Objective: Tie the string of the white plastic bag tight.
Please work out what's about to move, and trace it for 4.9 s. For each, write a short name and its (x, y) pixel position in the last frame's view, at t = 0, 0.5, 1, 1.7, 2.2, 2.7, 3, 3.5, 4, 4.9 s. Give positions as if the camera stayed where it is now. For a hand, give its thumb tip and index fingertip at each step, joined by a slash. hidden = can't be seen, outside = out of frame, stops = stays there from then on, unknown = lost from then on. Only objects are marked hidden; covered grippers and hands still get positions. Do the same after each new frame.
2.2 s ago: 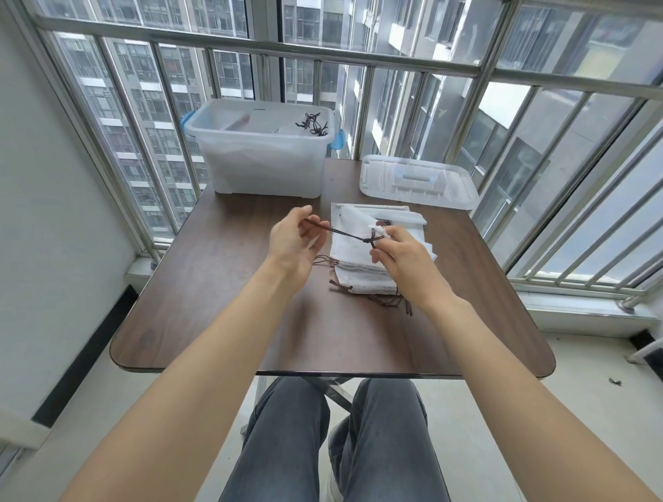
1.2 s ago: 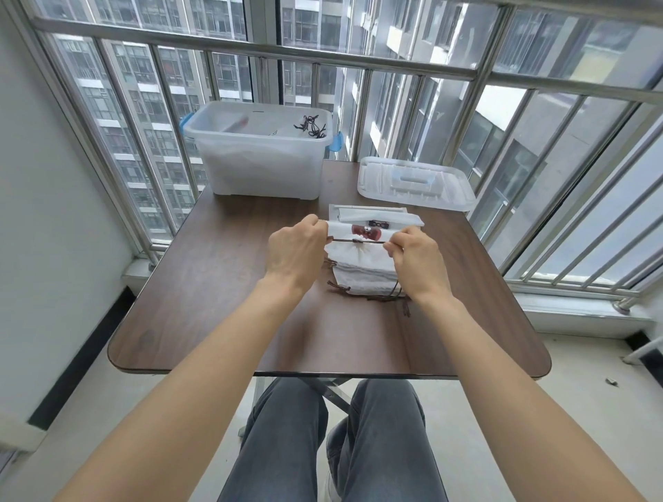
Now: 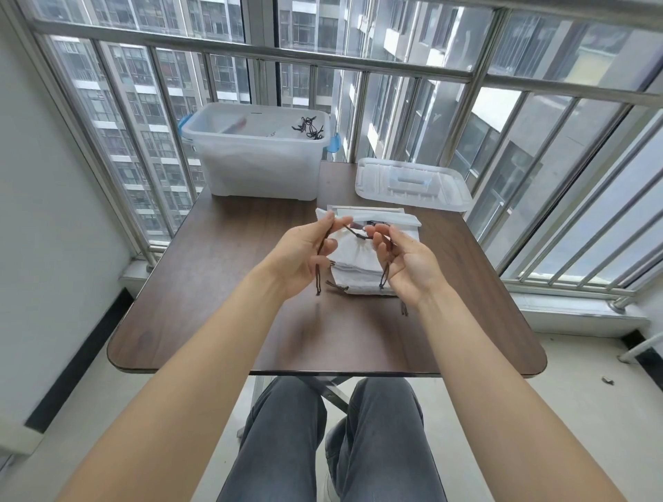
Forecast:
white drawstring bag with brown bear print: (350, 238) (353, 246) (345, 245) (347, 243) (354, 253) (354, 255) (353, 257) (352, 256) (356, 249) (352, 245)
left hand: (335, 214)/(349, 222) (355, 221)/(369, 224) (350, 237)/(374, 222) (360, 240)/(348, 231) (353, 240)/(357, 242) (351, 238)/(362, 257) (358, 234)/(367, 253) (353, 234)/(365, 242) (349, 222)/(354, 227) (317, 217)/(324, 222)
right hand: (387, 228)/(375, 229) (368, 235)/(359, 227) (361, 235)/(353, 236) (358, 236)/(358, 242) (369, 229)/(362, 230) (362, 247)/(359, 245) (368, 237)/(382, 243) (365, 235)/(372, 241) (369, 222)/(375, 226) (395, 217)/(396, 222)

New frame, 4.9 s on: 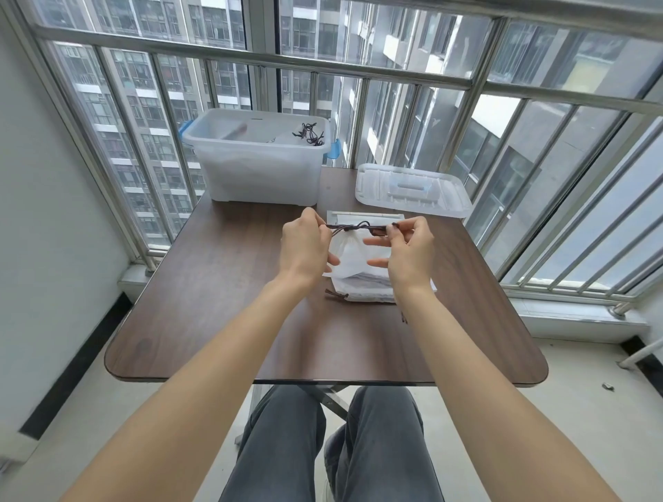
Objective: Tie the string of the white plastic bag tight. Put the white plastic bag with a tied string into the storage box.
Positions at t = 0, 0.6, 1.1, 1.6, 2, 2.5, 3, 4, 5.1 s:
white drawstring bag with brown bear print: (352, 253) (358, 251) (351, 243) (358, 209) (353, 133) (255, 104) (270, 137) (265, 135) (265, 135)
white drawstring bag with black print: (373, 277) (373, 277) (373, 277) (373, 277) (373, 277) (373, 277) (373, 277) (373, 277) (382, 237)
left hand: (317, 224)/(324, 229) (322, 222)/(329, 228) (340, 204)/(340, 214) (330, 187)/(328, 212) (308, 143)/(307, 122) (207, 116)/(203, 90) (245, 128)/(248, 129) (289, 142)/(295, 140) (335, 245)/(340, 243)
right hand: (395, 224)/(396, 229) (402, 233)/(403, 236) (352, 231)/(359, 225) (388, 191)/(394, 175) (395, 176)/(398, 136) (309, 119)/(307, 96) (296, 147)/(305, 141) (343, 160)/(334, 150) (418, 260)/(409, 258)

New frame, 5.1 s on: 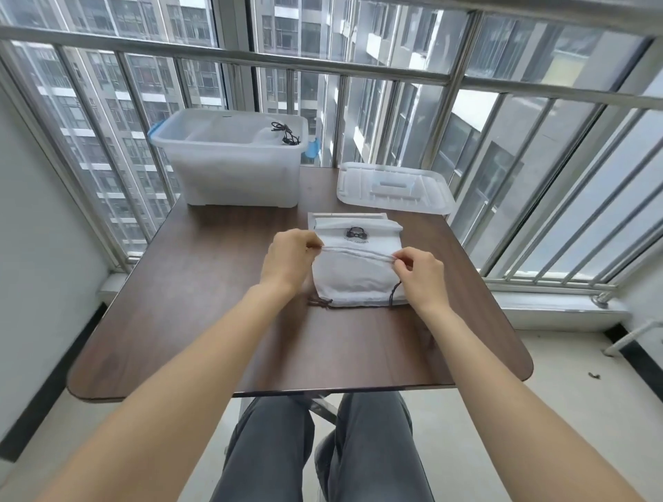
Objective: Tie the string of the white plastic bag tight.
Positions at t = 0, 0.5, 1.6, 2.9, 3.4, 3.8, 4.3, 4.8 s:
white drawstring bag with black print: (356, 239) (349, 239) (326, 243) (324, 240) (320, 236) (325, 237) (319, 236) (325, 237)
left hand: (314, 247)/(319, 245) (308, 223)/(310, 228) (302, 239)/(292, 238) (288, 245)/(275, 266) (307, 242)/(325, 244) (308, 239)/(322, 235) (321, 248)/(336, 234) (307, 258)/(330, 246)
right hand: (400, 260)/(391, 258) (395, 250)/(394, 259) (356, 247)/(368, 249) (368, 253)/(376, 269) (329, 253)/(321, 261) (312, 256)/(314, 262) (328, 266)/(329, 270) (335, 263)/(338, 265)

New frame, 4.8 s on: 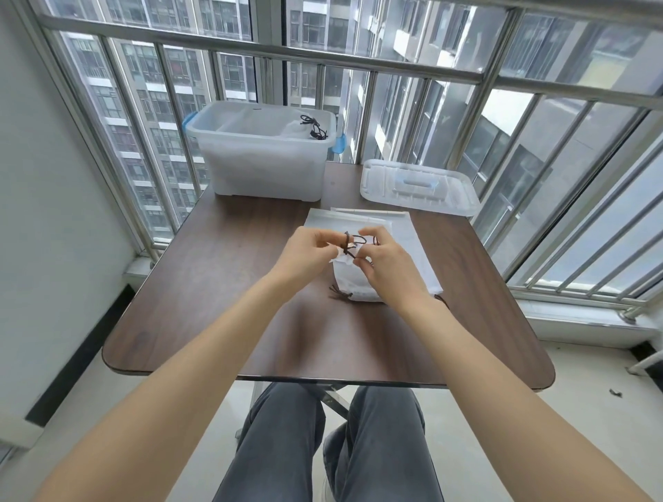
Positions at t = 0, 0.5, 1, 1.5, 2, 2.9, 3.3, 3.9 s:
white drawstring bag with black print: (347, 232) (350, 235) (349, 235) (345, 238) (345, 238) (338, 242) (342, 246) (351, 259)
left hand: (332, 251)/(355, 241) (336, 236)/(333, 258) (321, 227)/(325, 240) (329, 235)/(320, 246) (323, 229)/(332, 240) (350, 242)/(367, 224) (354, 249)/(349, 234) (340, 238)/(346, 236)
right hand: (357, 258)/(360, 261) (363, 247)/(365, 254) (369, 247)/(365, 255) (385, 241)/(381, 251) (374, 236)/(372, 248) (356, 243)/(360, 237) (349, 241)/(349, 252) (352, 249)/(353, 245)

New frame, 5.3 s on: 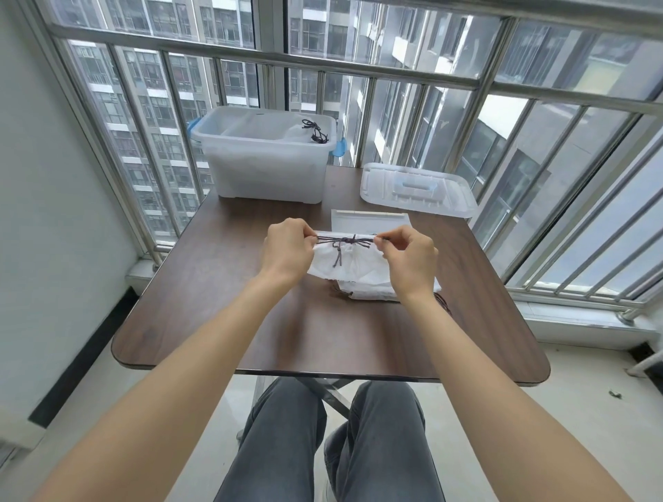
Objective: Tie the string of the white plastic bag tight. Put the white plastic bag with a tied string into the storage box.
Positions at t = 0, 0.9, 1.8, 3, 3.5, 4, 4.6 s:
white drawstring bag with black print: (347, 259) (333, 259) (317, 86) (279, 137) (287, 129) (276, 131) (276, 131)
white drawstring bag with black print: (381, 269) (381, 269) (381, 269) (381, 269) (381, 269) (381, 269) (377, 244)
left hand: (305, 233)/(314, 237) (329, 225)/(332, 223) (272, 60)/(277, 58) (260, 119)/(254, 122) (269, 107)/(269, 115) (329, 195)/(337, 198) (338, 262)/(339, 261)
right hand: (376, 236)/(377, 240) (331, 257)/(339, 237) (371, 106)/(368, 97) (309, 137)/(307, 142) (301, 120)/(306, 129) (369, 217)/(361, 211) (417, 281)/(406, 269)

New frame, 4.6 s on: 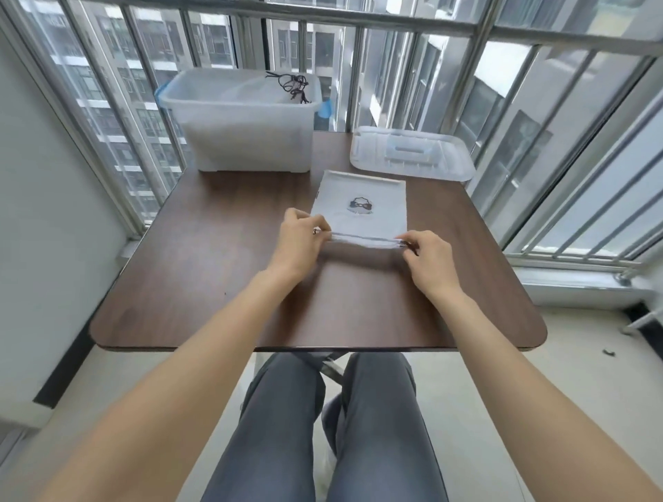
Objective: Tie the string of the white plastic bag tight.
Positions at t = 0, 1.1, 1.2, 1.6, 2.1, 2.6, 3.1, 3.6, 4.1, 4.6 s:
white drawstring bag with black print: (359, 208) (357, 208) (357, 208) (350, 211) (346, 207) (346, 206) (346, 204) (344, 203) (345, 209) (344, 211)
left hand: (325, 232)/(327, 232) (289, 211)/(289, 227) (270, 209)/(275, 222) (271, 205)/(276, 214) (302, 221)/(291, 227) (317, 236)/(295, 251) (321, 226)/(289, 244) (292, 213)/(273, 235) (297, 200)/(291, 213) (287, 205)/(276, 218)
right hand: (409, 249)/(397, 237) (399, 234)/(392, 230) (396, 228)/(394, 227) (397, 228)/(394, 226) (417, 223)/(412, 235) (405, 217)/(401, 226) (378, 231)/(386, 236) (388, 227)/(393, 241) (397, 220)/(408, 224) (395, 220)/(404, 226)

